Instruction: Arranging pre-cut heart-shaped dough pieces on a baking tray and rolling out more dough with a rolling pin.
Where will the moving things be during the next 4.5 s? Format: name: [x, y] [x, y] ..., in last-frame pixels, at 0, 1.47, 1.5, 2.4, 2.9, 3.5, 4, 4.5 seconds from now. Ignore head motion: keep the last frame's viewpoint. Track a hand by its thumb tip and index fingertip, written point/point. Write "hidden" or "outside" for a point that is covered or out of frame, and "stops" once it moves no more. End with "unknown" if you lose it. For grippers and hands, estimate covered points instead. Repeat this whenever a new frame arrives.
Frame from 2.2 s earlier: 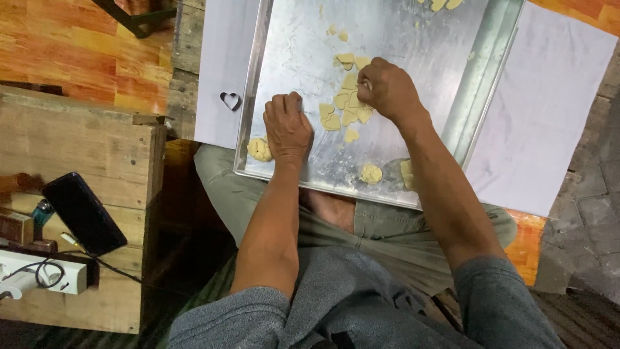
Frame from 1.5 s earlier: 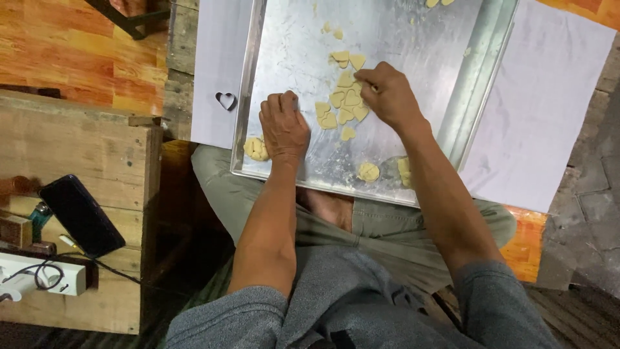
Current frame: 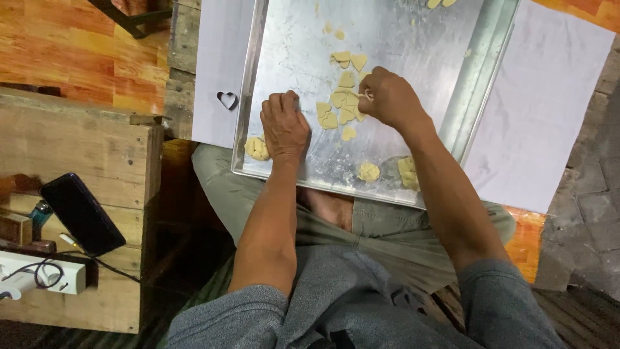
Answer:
bunch of dough scraps: [367, 94] [384, 84] [381, 82] [346, 56] [357, 39] [339, 60] [366, 155] [348, 162]
left hand: [296, 111]/[296, 98] [292, 111]/[294, 98] [291, 112]/[294, 97] [292, 112]/[292, 97] [293, 108]/[292, 96] [293, 112]/[293, 95] [294, 111]/[293, 102] [335, 146]/[346, 148]
right hand: [359, 101]/[365, 92] [365, 82]/[368, 71] [358, 80]/[364, 66] [335, 65]/[335, 46] [342, 46]/[344, 43] [336, 60]/[336, 55] [389, 103]/[386, 139] [380, 159]/[348, 151]

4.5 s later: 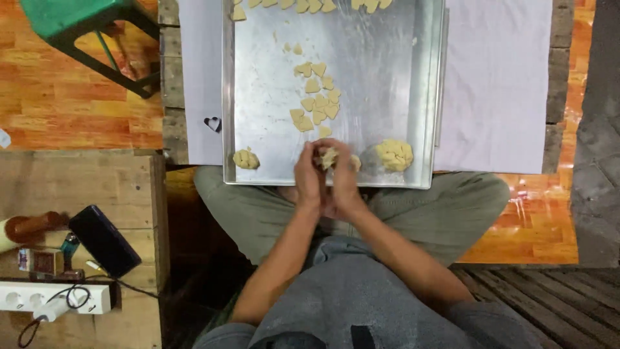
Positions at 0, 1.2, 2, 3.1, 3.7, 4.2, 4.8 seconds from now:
heart-shaped dough piece: [297, 115] [297, 115] [309, 107] [304, 83] [267, 14] stops
bunch of dough scraps: [328, 157] [359, 157] stops
left hand: [309, 143]/[322, 144] [306, 122]/[293, 107] [314, 111]/[304, 106] [303, 84]/[303, 82] [264, 21]/[260, 10] [286, 28]/[279, 18] [315, 74]/[316, 56]
right hand: [344, 141]/[319, 142] [437, 111]/[454, 105] [434, 109]/[448, 106] [431, 109]/[446, 105] stops

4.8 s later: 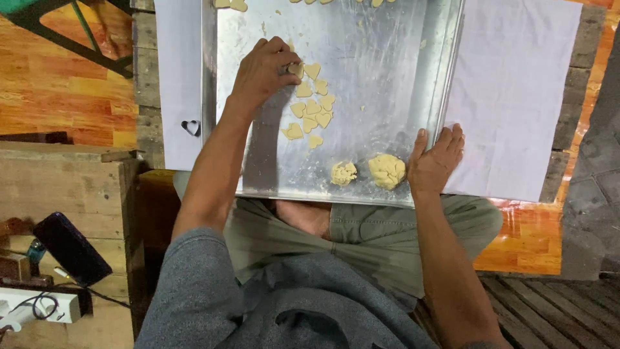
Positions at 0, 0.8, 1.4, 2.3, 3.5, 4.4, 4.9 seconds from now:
heart-shaped dough piece: [295, 70] [292, 60] [264, 14] outside stops
left hand: [297, 83]/[299, 62] [295, 60]/[294, 57] [257, 30]/[259, 12] [311, 88]/[316, 67] [312, 73]/[311, 72] [315, 67]/[314, 57] [314, 70]/[314, 68]

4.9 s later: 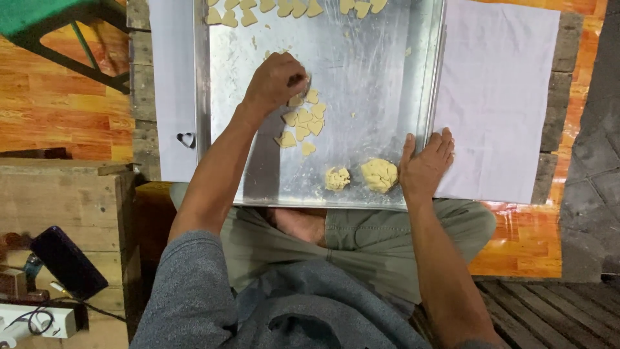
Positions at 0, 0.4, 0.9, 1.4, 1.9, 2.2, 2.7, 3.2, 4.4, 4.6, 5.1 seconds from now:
heart-shaped dough piece: [303, 80] [264, 28] [263, 18] stops
heart-shaped dough piece: [290, 118] [290, 118] [290, 118] [290, 118] [290, 118] [290, 118] [290, 117] [293, 98] [285, 24] stops
left hand: [302, 81]/[303, 79] [268, 29]/[267, 27] [257, 34]/[259, 20] [267, 33]/[267, 11] [281, 95]/[286, 78] [290, 130]/[290, 111] [292, 124]/[291, 118] [289, 100]/[286, 98] [291, 33]/[283, 17] [295, 88]/[301, 69] [287, 100]/[291, 91]

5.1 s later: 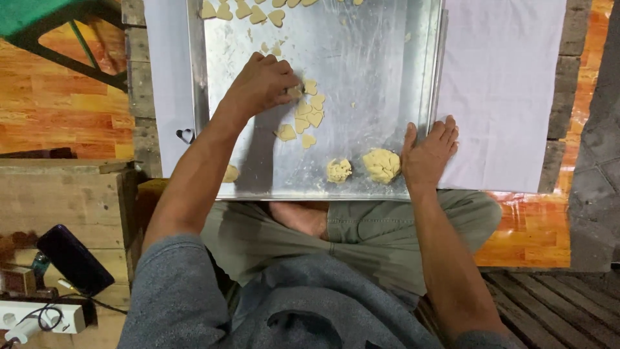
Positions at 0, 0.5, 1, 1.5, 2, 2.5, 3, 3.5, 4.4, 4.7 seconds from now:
heart-shaped dough piece: [294, 92] [296, 91] [299, 22] stops
heart-shaped dough piece: [310, 87] [310, 87] [310, 87] [310, 87] [312, 88] [317, 24] [315, 24] [315, 16] stops
left hand: [285, 94]/[289, 85] [287, 89]/[287, 87] [288, 27]/[289, 22] [307, 95]/[316, 78] [309, 87]/[306, 84] [314, 30]/[311, 25] [300, 26]/[301, 18] [312, 25]/[315, 20] [282, 133]/[285, 124] [280, 138]/[278, 134]

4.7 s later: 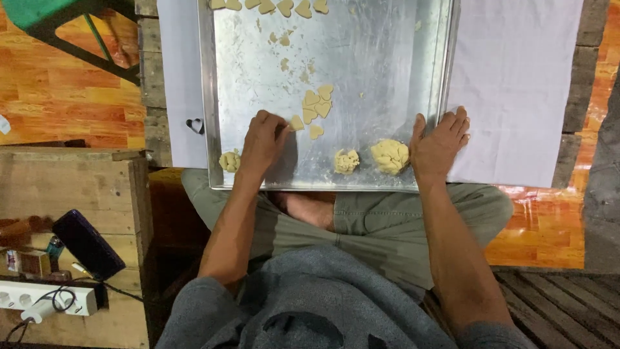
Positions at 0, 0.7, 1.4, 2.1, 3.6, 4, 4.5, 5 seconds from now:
heart-shaped dough piece: [295, 123] [297, 123] [296, 124] [296, 125] [322, 67] [367, 124] [356, 152] [322, 150]
left hand: [286, 130]/[285, 127] [294, 131]/[297, 120] [294, 124]/[293, 118] [284, 131]/[289, 118] [320, 66]/[321, 65] [362, 130]/[361, 125] [364, 171]/[359, 149] [327, 161]/[324, 153]
right hand: [418, 115]/[444, 114] [416, 117]/[443, 114] [415, 116]/[444, 115] [417, 116]/[443, 114] [417, 117]/[445, 112] [375, 142]/[394, 112] [359, 157]/[362, 145] [373, 159]/[372, 153]

